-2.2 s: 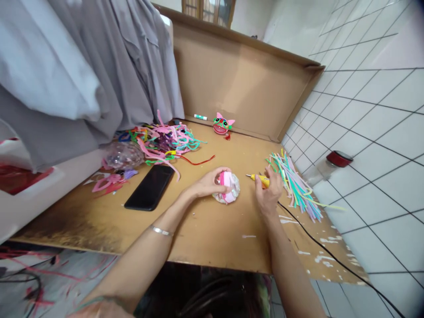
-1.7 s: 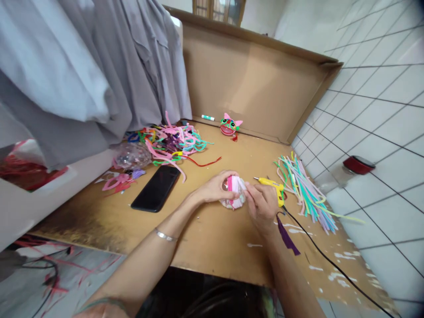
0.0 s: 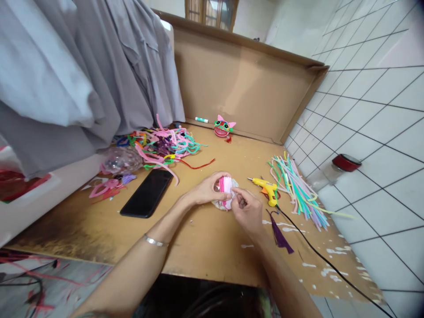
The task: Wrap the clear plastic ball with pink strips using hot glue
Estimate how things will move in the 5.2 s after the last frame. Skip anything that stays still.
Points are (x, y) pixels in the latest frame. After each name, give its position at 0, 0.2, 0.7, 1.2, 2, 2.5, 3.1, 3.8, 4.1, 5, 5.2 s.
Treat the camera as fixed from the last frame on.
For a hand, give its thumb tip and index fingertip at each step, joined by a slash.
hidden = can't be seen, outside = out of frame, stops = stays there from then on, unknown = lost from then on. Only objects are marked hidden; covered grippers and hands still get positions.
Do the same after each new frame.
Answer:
left hand: (230, 197)/(231, 179) (230, 197)/(230, 179) (230, 198)/(230, 180) (231, 198)/(232, 180) (231, 198)/(231, 178) (228, 183)/(231, 181) (229, 187)/(231, 181) stops

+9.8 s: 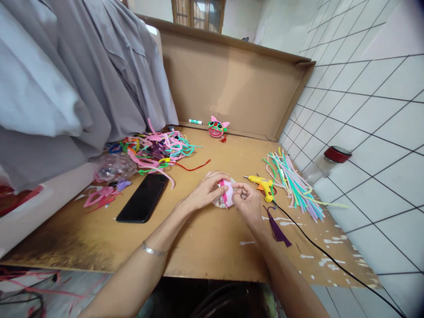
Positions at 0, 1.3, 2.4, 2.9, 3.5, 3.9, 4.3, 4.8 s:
yellow hot glue gun: (263, 185) (263, 185) (263, 185) (261, 183) (262, 183) (259, 172) (252, 174) (249, 174)
left hand: (228, 188)/(230, 184) (232, 213)/(235, 184) (228, 202)/(230, 182) (226, 202)/(224, 179) (224, 201)/(223, 180) (223, 196)/(220, 178) stops
right hand: (235, 195)/(232, 189) (235, 195)/(235, 188) (236, 191)/(235, 186) (272, 181)/(272, 180) (260, 186)/(270, 186) (259, 180)/(267, 174) (253, 181)/(260, 175) (250, 182)/(257, 177)

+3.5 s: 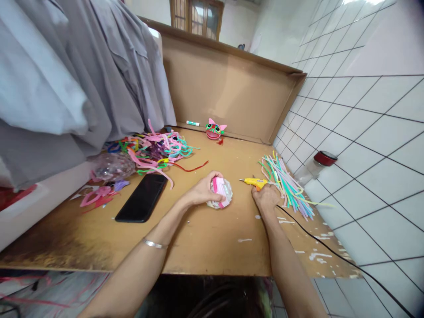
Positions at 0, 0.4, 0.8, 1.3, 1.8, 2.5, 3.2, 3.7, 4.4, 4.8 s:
yellow hot glue gun: (258, 184) (256, 173) (250, 175) (247, 175) stops
right hand: (256, 187)/(265, 187) (255, 181)/(263, 175) (250, 182)/(256, 176) (247, 183)/(254, 178) stops

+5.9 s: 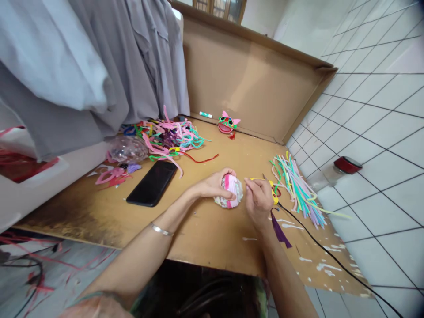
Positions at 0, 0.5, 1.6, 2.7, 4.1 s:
right hand: (249, 187)/(242, 180) (244, 191)/(234, 183) (241, 193)/(233, 187) stops

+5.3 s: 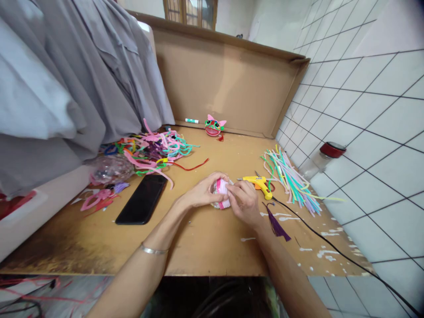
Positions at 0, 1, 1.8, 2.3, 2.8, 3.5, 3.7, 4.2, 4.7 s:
clear plastic ball with pink strips: (221, 193) (223, 192) (223, 191) (224, 197) (222, 199) (225, 201) stops
left hand: (227, 198)/(228, 183) (228, 211)/(229, 184) (226, 202)/(226, 182) (226, 207)/(227, 187) (227, 210)/(230, 189) stops
right hand: (231, 193)/(224, 189) (231, 192)/(226, 188) (234, 190)/(228, 183) (240, 188)/(236, 184) (232, 194)/(227, 191) (234, 191)/(233, 195) stops

